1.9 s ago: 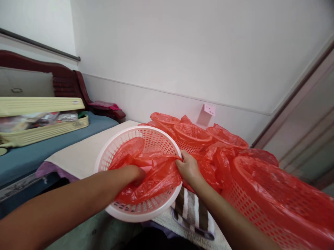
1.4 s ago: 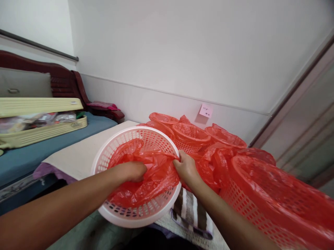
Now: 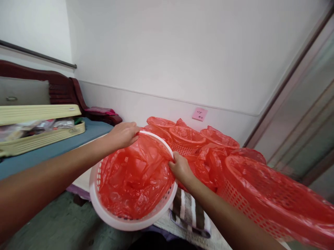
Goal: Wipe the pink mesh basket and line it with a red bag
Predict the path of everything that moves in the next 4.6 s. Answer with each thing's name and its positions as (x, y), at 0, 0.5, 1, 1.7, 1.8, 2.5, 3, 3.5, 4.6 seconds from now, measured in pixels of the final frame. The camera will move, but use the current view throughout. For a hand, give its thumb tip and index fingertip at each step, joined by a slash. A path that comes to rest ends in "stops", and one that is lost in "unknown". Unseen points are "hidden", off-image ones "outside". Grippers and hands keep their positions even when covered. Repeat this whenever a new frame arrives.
pale pink mesh basket: (134, 181) (133, 179) (134, 183) (134, 184) (135, 184) (135, 183) (139, 182) (146, 188) (148, 183)
red plastic bag: (136, 176) (139, 174) (143, 175) (144, 173) (145, 173) (147, 174) (150, 175) (154, 183) (152, 179)
left hand: (139, 135)/(136, 138) (142, 130)/(138, 135) (142, 129)/(140, 134) (143, 132)/(139, 133) (142, 132)/(139, 133) (140, 129)/(138, 131) (145, 127)/(142, 130) unknown
right hand: (171, 162)/(170, 160) (170, 155)/(170, 153) (175, 151)/(174, 153) (174, 152)/(173, 155) (174, 153)/(173, 155) (177, 155)/(174, 152) (176, 161)/(177, 165) (164, 143)/(164, 141) (160, 143)/(163, 146)

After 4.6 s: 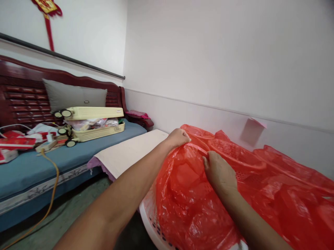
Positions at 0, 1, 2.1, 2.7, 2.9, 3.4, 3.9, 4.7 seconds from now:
pale pink mesh basket: (188, 203) (186, 202) (186, 203) (179, 202) stops
red plastic bag: (193, 199) (192, 198) (191, 198) (186, 198) (186, 201) (186, 203) (183, 192) (179, 194)
left hand: (192, 139)/(188, 141) (189, 139)/(186, 140) (188, 138)/(185, 139) (172, 131)/(171, 134) (175, 156)/(172, 150) (164, 153)/(162, 159) (151, 141)/(148, 149) unknown

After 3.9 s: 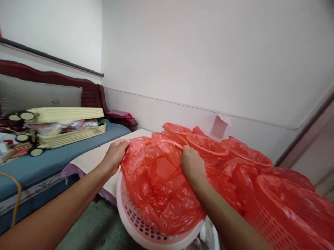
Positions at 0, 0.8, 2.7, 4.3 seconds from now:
pale pink mesh basket: (161, 195) (161, 195) (167, 190) (170, 175)
red plastic bag: (163, 183) (161, 186) (167, 182) (169, 167)

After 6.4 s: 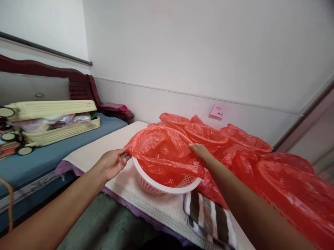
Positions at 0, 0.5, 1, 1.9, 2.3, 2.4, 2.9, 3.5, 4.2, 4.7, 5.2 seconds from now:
pale pink mesh basket: (164, 164) (164, 162) (159, 160) (158, 159) (158, 159) (159, 159) (159, 158) (159, 158) (163, 172) (171, 188) hidden
red plastic bag: (164, 155) (164, 154) (159, 150) (159, 148) (159, 148) (159, 148) (159, 149) (159, 152) (163, 170) (171, 186) hidden
left hand: (128, 151)/(129, 147) (133, 158)/(134, 161) unknown
right hand: (189, 145)/(190, 150) (189, 145)/(186, 150) (197, 150)/(195, 153) (190, 164)/(189, 170) (190, 166)/(190, 168) (189, 167)/(190, 169) (188, 167)/(190, 169) (181, 175)/(184, 177) unknown

